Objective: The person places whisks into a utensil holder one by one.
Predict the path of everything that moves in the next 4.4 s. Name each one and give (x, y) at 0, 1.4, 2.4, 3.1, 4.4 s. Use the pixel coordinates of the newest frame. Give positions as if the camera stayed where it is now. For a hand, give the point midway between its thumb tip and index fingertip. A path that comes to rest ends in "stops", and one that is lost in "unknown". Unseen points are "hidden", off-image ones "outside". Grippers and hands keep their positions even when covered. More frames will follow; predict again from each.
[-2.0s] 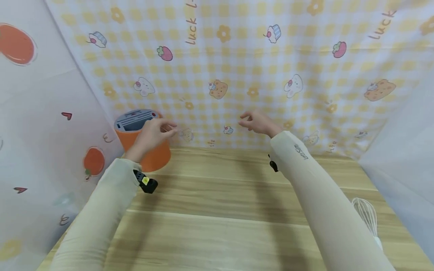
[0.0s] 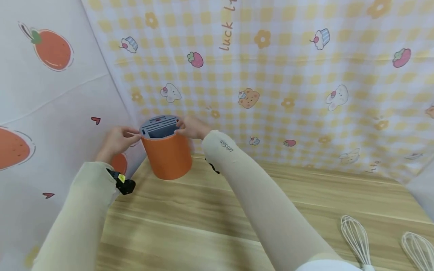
orange utensil holder with gray top: (167, 148) (178, 152) (195, 162) (214, 169) (248, 181)
left hand: (137, 135) (152, 139) (168, 146) (188, 149) (222, 161)
right hand: (172, 129) (182, 136) (199, 147) (219, 155) (257, 173)

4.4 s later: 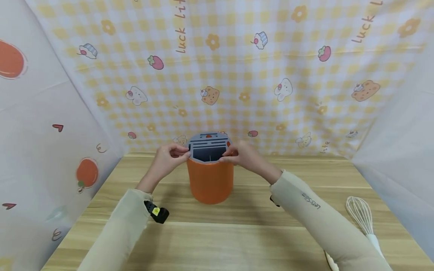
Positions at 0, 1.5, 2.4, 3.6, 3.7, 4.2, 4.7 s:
orange utensil holder with gray top: (210, 169) (235, 182) (241, 197) (241, 204) stops
left hand: (186, 153) (212, 166) (216, 185) (214, 193) stops
right hand: (218, 160) (249, 179) (257, 199) (288, 189) (294, 188) (316, 194) (328, 209)

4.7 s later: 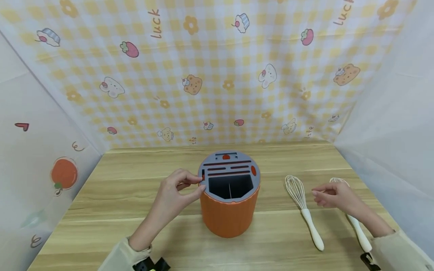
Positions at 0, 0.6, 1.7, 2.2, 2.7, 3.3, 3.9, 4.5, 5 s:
white whisk: (303, 207) (303, 207) (303, 207) (302, 205) (302, 197) (300, 185) (289, 177) (276, 167) (256, 161)
right hand: (313, 194) (316, 213) (311, 224) (308, 222) (305, 214) (303, 201) (292, 195) (279, 186) (262, 180)

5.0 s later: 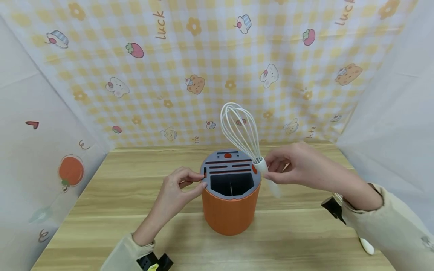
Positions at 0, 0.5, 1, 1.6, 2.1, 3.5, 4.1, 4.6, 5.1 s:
white whisk: (256, 157) (231, 151) (215, 149) (208, 154) (203, 170) (214, 183) (220, 186) stops
right hand: (262, 176) (238, 172) (222, 168) (216, 169) (211, 182) (220, 184) (229, 181) (234, 177) (253, 171)

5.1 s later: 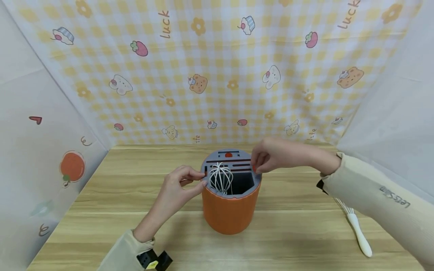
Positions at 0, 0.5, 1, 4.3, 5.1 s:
right hand: (254, 171) (278, 169) (300, 174) unknown

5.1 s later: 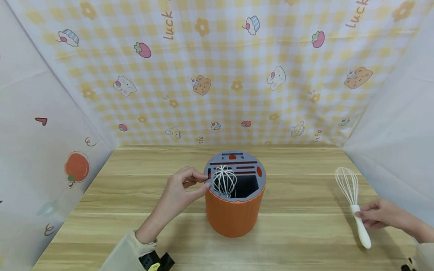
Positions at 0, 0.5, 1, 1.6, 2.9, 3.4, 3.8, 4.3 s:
white whisk: hidden (342, 194) (328, 186) (310, 175) (276, 155) (266, 148) (255, 146) (243, 153)

